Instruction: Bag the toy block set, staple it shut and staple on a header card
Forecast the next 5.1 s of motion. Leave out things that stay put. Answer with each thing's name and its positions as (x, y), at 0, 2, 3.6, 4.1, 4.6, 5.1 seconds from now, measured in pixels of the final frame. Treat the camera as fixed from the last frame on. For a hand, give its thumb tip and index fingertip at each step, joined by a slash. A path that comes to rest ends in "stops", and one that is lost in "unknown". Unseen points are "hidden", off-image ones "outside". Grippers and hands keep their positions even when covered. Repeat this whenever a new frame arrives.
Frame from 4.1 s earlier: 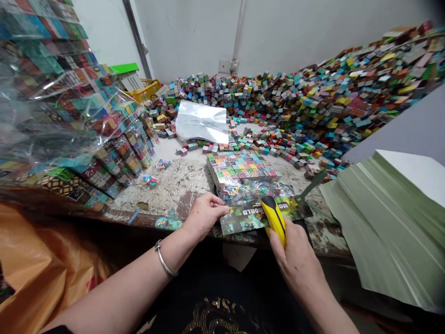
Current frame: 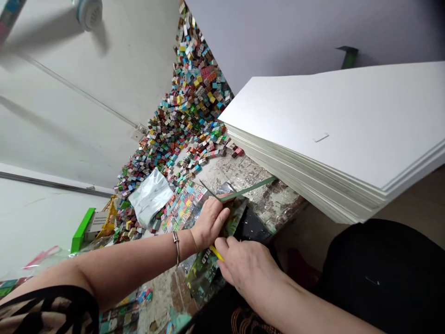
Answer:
yellow and black stapler: (217, 252) (231, 235) hidden (286, 212) (285, 195) (285, 195)
clear bag of toy blocks with green header card: (195, 221) (174, 257) (182, 250) stops
left hand: (228, 210)/(234, 198) (176, 223)/(185, 211) (183, 287)/(189, 280) (178, 269)/(186, 276) (186, 269)/(189, 277) (189, 268)/(192, 277)
right hand: (227, 258)/(221, 249) (230, 258)/(234, 243) unknown

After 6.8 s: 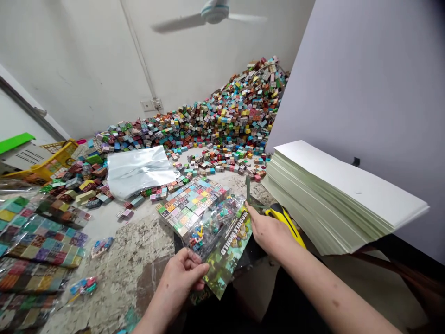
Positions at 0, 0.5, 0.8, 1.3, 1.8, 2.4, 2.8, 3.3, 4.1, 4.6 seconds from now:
yellow and black stapler: (288, 224) (288, 224) (280, 223) (248, 267) (258, 284) (256, 297) (250, 290) (230, 272) (226, 269) (224, 282)
clear bag of toy blocks with green header card: (207, 226) (208, 227) (209, 228) (209, 226) (209, 226) (210, 225) (206, 223) (208, 220) (208, 220) (207, 214)
left hand: (212, 263)/(199, 265) (213, 264)/(199, 266) (212, 263)/(199, 264) (212, 264)/(200, 265) (212, 264)/(199, 264) (211, 265)/(198, 263) (206, 261)/(195, 260) (209, 261)/(199, 260) (195, 254)/(192, 267) (255, 250)/(256, 232)

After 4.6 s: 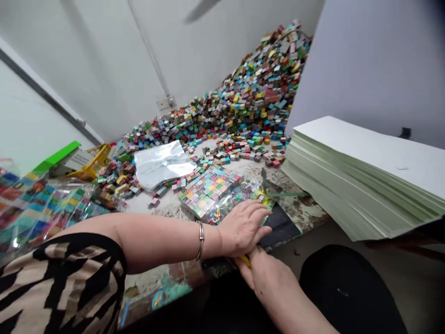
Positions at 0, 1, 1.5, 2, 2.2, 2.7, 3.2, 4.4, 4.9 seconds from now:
yellow and black stapler: (244, 261) hidden hidden (243, 264) (247, 254) (276, 266) (327, 247) (304, 205) hidden
clear bag of toy blocks with green header card: (224, 199) (240, 197) (237, 196) (234, 198) (228, 199) (224, 209) (223, 213) hidden hidden
left hand: (272, 230)/(274, 215) (274, 240)/(283, 232) (272, 241)/(278, 232) (270, 235)/(279, 222) (260, 216)/(262, 199) (213, 247)/(219, 258) (228, 248)/(228, 256) unknown

